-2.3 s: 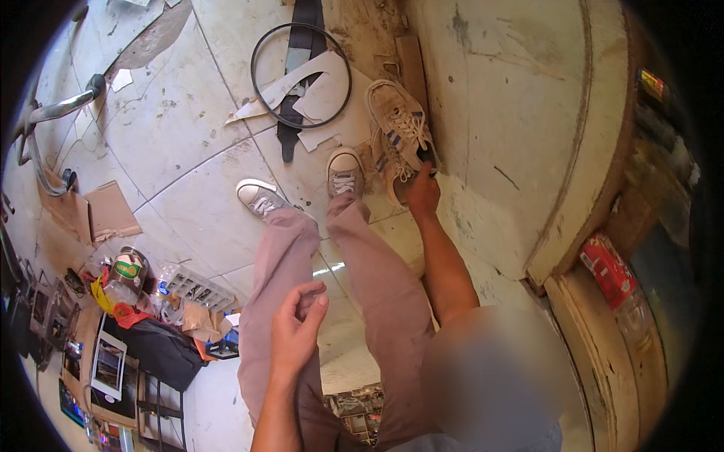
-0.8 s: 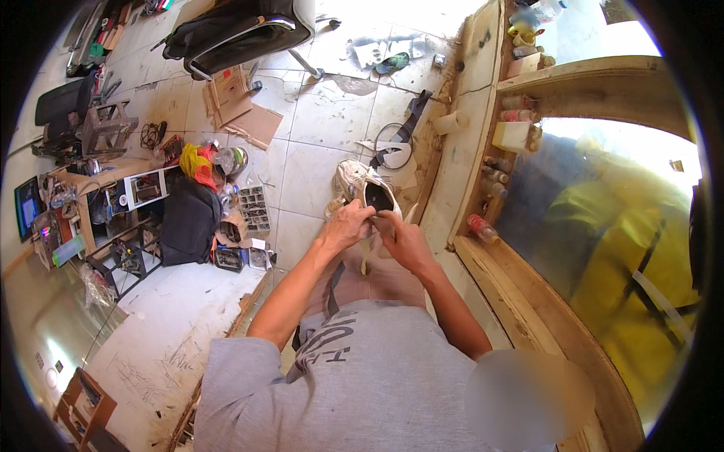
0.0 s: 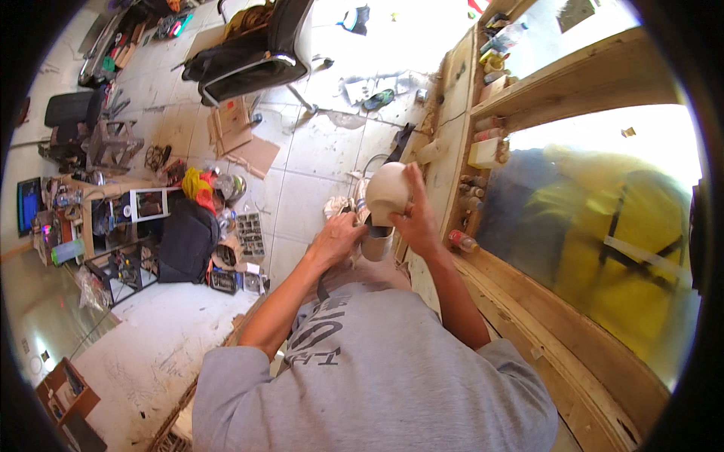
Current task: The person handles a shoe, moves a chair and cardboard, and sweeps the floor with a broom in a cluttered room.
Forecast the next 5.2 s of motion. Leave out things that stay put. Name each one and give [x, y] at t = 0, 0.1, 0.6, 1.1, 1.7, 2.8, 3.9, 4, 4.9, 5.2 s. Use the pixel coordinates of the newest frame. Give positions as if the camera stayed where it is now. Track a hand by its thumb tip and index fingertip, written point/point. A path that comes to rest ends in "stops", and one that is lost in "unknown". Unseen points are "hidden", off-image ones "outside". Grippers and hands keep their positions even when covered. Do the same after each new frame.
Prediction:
pair of white sneakers: [376, 209] [376, 209] [385, 197] [403, 131] [409, 19] outside outside [563, 9] [611, 97] [629, 127]
left hand: [358, 237]/[365, 233] [359, 236]/[365, 229] [371, 220]/[374, 215] [391, 134]/[395, 128] [395, 15]/[399, 10] outside outside [563, 5]/[561, 3] [616, 99]/[612, 100] [635, 130]/[630, 127]
right hand: [392, 218]/[414, 167] [388, 220]/[414, 170] [406, 217]/[401, 211] [429, 145]/[414, 141] [427, 26]/[422, 27] outside outside outside/[534, 1] [520, 33]/[516, 28] [562, 109]/[556, 106]

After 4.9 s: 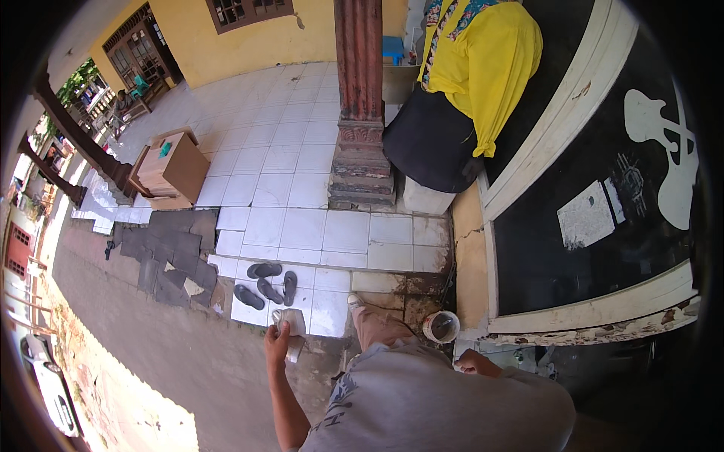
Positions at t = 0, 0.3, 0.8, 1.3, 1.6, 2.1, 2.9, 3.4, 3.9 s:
pair of white sneakers: [290, 329] [248, 278] [226, 198] [250, 113] [281, 80] [323, 55] [384, 35] [419, 38] [427, 59]
left hand: [285, 323]/[282, 326] [236, 272]/[239, 283] [223, 192]/[219, 204] [249, 114]/[245, 117] [276, 80]/[274, 81] [319, 54]/[321, 54] [378, 37]/[383, 35] [414, 39]/[417, 37] [426, 60]/[430, 59]
right hand: [455, 364]/[461, 368] [392, 273]/[398, 276] [345, 208]/[350, 211] [323, 200]/[325, 208] [310, 158]/[312, 164] [317, 131]/[316, 139] [322, 85]/[320, 91] [321, 72]/[320, 76] [294, 39]/[291, 41]

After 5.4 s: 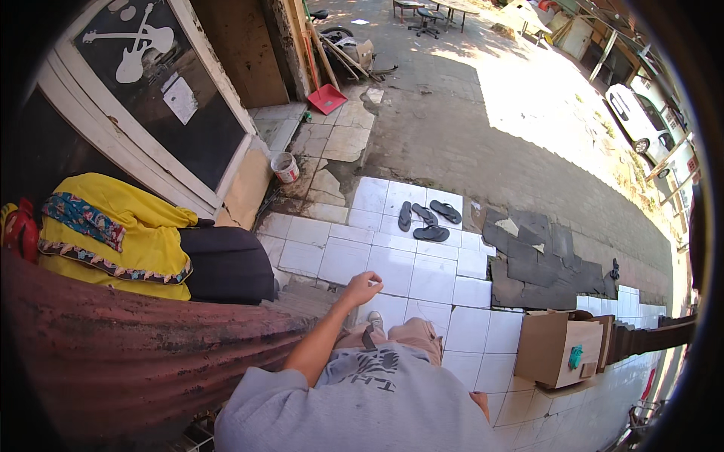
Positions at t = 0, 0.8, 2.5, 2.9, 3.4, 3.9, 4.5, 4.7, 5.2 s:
left hand: [382, 286]/[378, 282] [333, 229]/[330, 239] [230, 103]/[231, 108] [207, 116]/[209, 120] [156, 131]/[158, 138] [127, 138]/[122, 144] [118, 140]/[112, 151] [116, 142]/[110, 154] [138, 147]/[134, 158]
right hand: [468, 393]/[468, 395] [468, 156]/[469, 160] [288, 77]/[290, 79] [255, 75]/[258, 76] [201, 91]/[203, 93] [147, 115]/[137, 117] [130, 127]/[127, 129] [129, 130]/[125, 133] [123, 145]/[115, 152]

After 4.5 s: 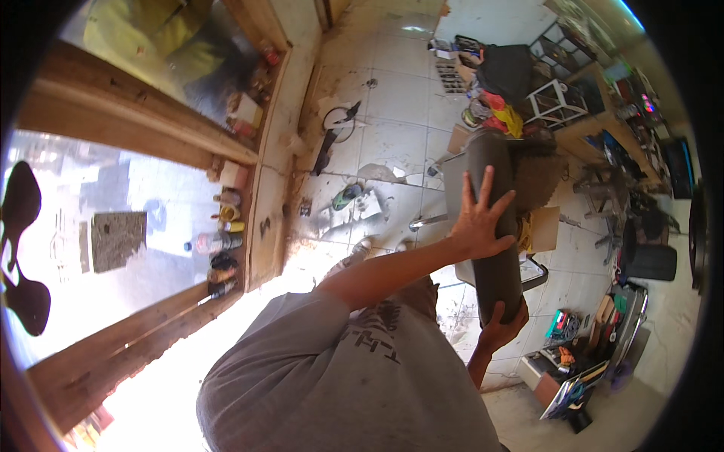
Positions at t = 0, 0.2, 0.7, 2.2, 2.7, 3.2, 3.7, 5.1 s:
gray office chair with chrome arms: [493, 226] [498, 218] [487, 216] [482, 181] [478, 148] stops
roll of translucent plastic: [296, 145] [296, 145] [296, 145] [296, 145] [296, 145] [296, 145] [296, 145] [284, 92]
left hand: [512, 238]/[512, 191] [521, 231]/[517, 184] [427, 230]/[421, 197] [295, 198]/[294, 201] [282, 192]/[281, 197] [322, 149]/[317, 156] [290, 145]/[278, 160] [275, 60]/[261, 58]
right hand: [502, 300]/[525, 298] [508, 292]/[529, 286] [468, 217]/[485, 181] [456, 98]/[463, 84] [384, 112]/[387, 110] [368, 132]/[371, 132] [367, 124]/[369, 122] [271, 66]/[273, 53]

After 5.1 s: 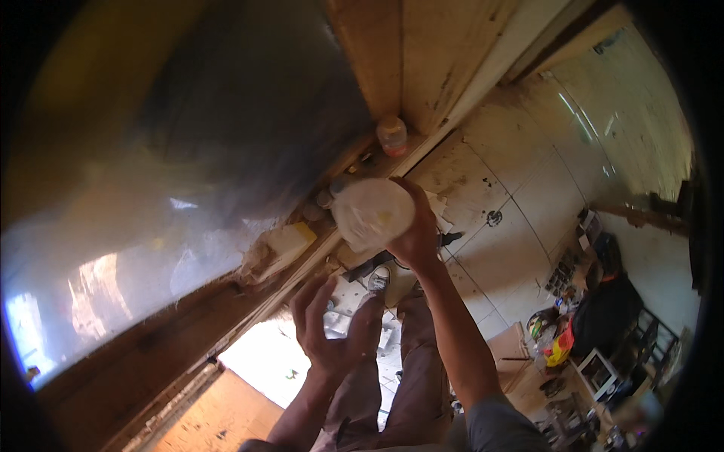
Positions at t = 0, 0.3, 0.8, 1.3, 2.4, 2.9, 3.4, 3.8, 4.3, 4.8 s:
roll of translucent plastic: [373, 214] [321, 162] [320, 167] [337, 160] stops
black ring and white cutout sheet: [418, 243] [418, 243] [418, 243] [418, 243] [448, 265] [464, 282] [463, 289] [464, 289] [474, 303] [509, 343]
long wooden plank: [425, 173] [425, 173] [425, 173] [425, 173] [435, 185] [444, 195] [441, 194] [428, 219] [446, 228] [499, 317]
flat black strips: [368, 268] [368, 268] [368, 268] [368, 268] [368, 268] [368, 268] [368, 268] [368, 268] [404, 255] [404, 330]
left hand: [366, 308]/[339, 280] [338, 344]/[327, 326] [361, 332]/[354, 319] [373, 280]/[366, 268] [397, 217]/[387, 203] [419, 233]/[406, 223] [401, 229]/[392, 219] [391, 263]/[383, 248] [395, 264]/[392, 255] [392, 330]/[392, 317]
right hand: [369, 223]/[394, 184] [336, 183]/[366, 141] [348, 185]/[384, 142] [409, 256]/[424, 242] [452, 290]/[451, 288] [458, 310]/[459, 308] [458, 315]/[458, 313] [459, 316]/[460, 314] [464, 330]/[465, 327] [481, 369]/[485, 360]

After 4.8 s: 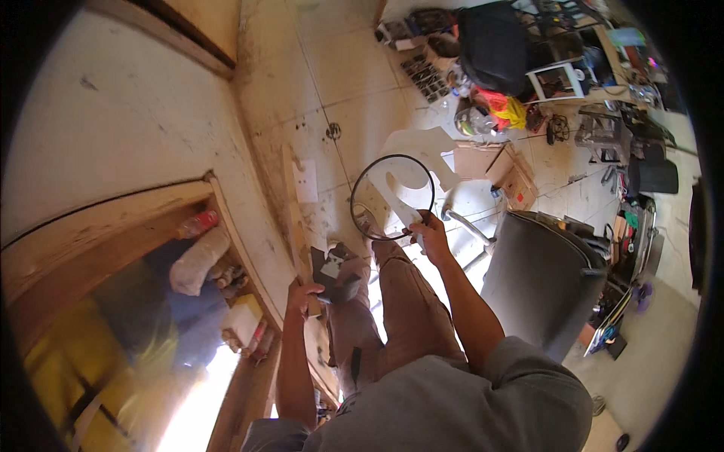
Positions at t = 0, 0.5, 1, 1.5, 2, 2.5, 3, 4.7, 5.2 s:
black ring and white cutout sheet: [396, 192] [405, 139] [336, 7] outside outside hidden hidden hidden hidden
long wooden plank: [296, 226] [234, 92] outside hidden hidden hidden hidden hidden hidden
flat black strips: [336, 275] [337, 220] [342, 54] outside outside hidden hidden hidden hidden
left hand: [320, 287]/[317, 279] [310, 207]/[304, 194] [341, 26]/[340, 29] outside outside outside outside unknown
right hand: [415, 227]/[413, 216] [430, 194]/[430, 168] [371, 41]/[359, 11] outside outside unknown

